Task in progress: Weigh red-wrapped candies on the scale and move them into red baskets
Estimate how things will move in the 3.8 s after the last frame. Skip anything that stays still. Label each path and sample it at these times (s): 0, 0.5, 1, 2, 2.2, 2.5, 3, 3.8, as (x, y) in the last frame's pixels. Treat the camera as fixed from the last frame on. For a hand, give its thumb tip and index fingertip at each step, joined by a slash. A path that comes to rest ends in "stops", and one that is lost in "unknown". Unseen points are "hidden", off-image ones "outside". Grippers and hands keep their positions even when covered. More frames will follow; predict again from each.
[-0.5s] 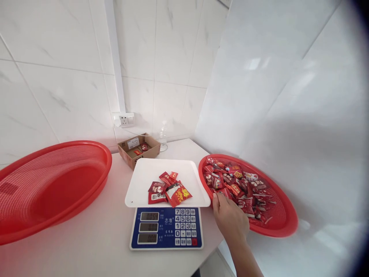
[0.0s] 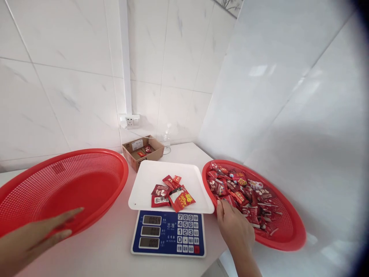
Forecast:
red candy with white label: (160, 202) (160, 202) (163, 201) (126, 180) (81, 192) stops
dark red candy with white print: (161, 191) (161, 191) (164, 190) (125, 176) (116, 179) (102, 184) stops
small red candies: (172, 182) (172, 182) (172, 182) (172, 182) (172, 182) (172, 182) (174, 187) (83, 205)

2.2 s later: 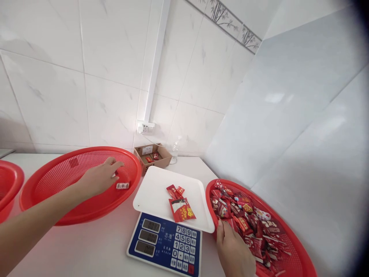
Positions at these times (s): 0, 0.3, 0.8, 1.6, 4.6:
dark red candy with white print: (127, 176) (115, 177) stops
small red candies: (175, 192) (175, 192) (177, 196) (108, 187) (108, 187)
left hand: (121, 175)/(123, 169) (145, 189)/(153, 181) (176, 202)/(179, 195) (121, 169)/(115, 172) (144, 200)/(148, 188)
right hand: (221, 224)/(220, 226) (220, 224)/(220, 225) (220, 224)/(219, 226) (220, 225)/(220, 225) (199, 203)/(197, 193)

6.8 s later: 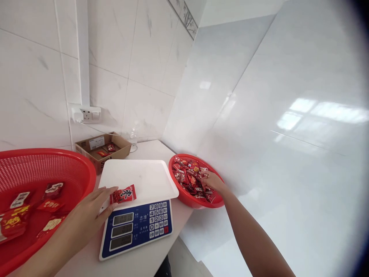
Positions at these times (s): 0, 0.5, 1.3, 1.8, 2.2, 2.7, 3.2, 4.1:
large red packet with pale yellow panel: hidden hidden (151, 182) (146, 193) (146, 193) (146, 193) (150, 194) (81, 190)
small red and white candy: hidden hidden (149, 172) (152, 169) (140, 177) (132, 177) stops
small dark red candy: hidden hidden hidden hidden (149, 176) (145, 181) (145, 181) (146, 186)
red candy with round white logo: hidden hidden (156, 173) (160, 171) (151, 175) stops
left hand: (114, 200)/(117, 188) (114, 201)/(118, 189) (122, 214)/(127, 197) (123, 209)/(125, 192) (124, 208)/(127, 191) (121, 206)/(123, 189) (124, 210)/(127, 191) (78, 185)/(77, 174)
right hand: (201, 182)/(199, 174) (199, 193)/(198, 186) (153, 173)/(154, 171) (159, 173)/(159, 167) (148, 177)/(146, 169) (147, 177)/(150, 164) (156, 194)/(149, 192) (149, 189)/(146, 182)

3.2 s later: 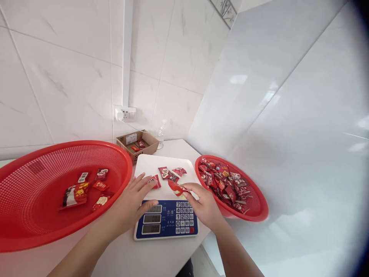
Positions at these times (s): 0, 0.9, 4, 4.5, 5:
large red packet with pale yellow panel: (179, 189) (126, 176) stops
left hand: (155, 200)/(157, 183) (125, 171)/(123, 162) (123, 166)/(117, 157) stops
right hand: (185, 190)/(178, 187) (176, 185)/(173, 178) (219, 199)/(216, 200) (220, 200)/(216, 204) (220, 199)/(217, 200)

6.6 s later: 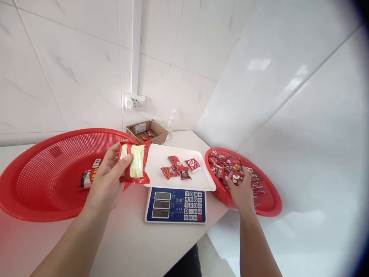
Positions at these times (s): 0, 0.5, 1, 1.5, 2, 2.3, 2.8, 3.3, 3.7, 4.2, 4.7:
small red candy: hidden (223, 173) (205, 159) (184, 150) (182, 160) stops
oblong red candy: hidden hidden hidden hidden hidden hidden hidden hidden hidden (236, 181) (188, 175)

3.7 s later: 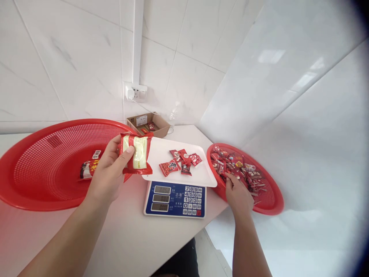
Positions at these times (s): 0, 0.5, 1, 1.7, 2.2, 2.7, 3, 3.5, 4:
large red packet with pale yellow panel: (135, 154) (137, 155) (136, 156) (138, 155) (131, 150) (129, 151) (129, 152) (128, 153) (126, 152)
oblong red candy: hidden (240, 178) (190, 170) (188, 180) stops
left hand: (134, 144)/(130, 136) (134, 144)/(130, 135) (134, 145)/(130, 136) (136, 145)/(131, 136) (130, 143)/(131, 136) (124, 141)/(127, 133) (125, 143)/(127, 131) (126, 144)/(127, 130) (122, 145)/(125, 133)
right hand: (229, 179)/(226, 173) (230, 177)/(248, 171) (200, 172)/(201, 163) (225, 181)/(224, 180) (225, 181)/(224, 181) (225, 181)/(224, 180) (207, 185)/(206, 177) (190, 169)/(186, 165) (188, 162)/(187, 155)

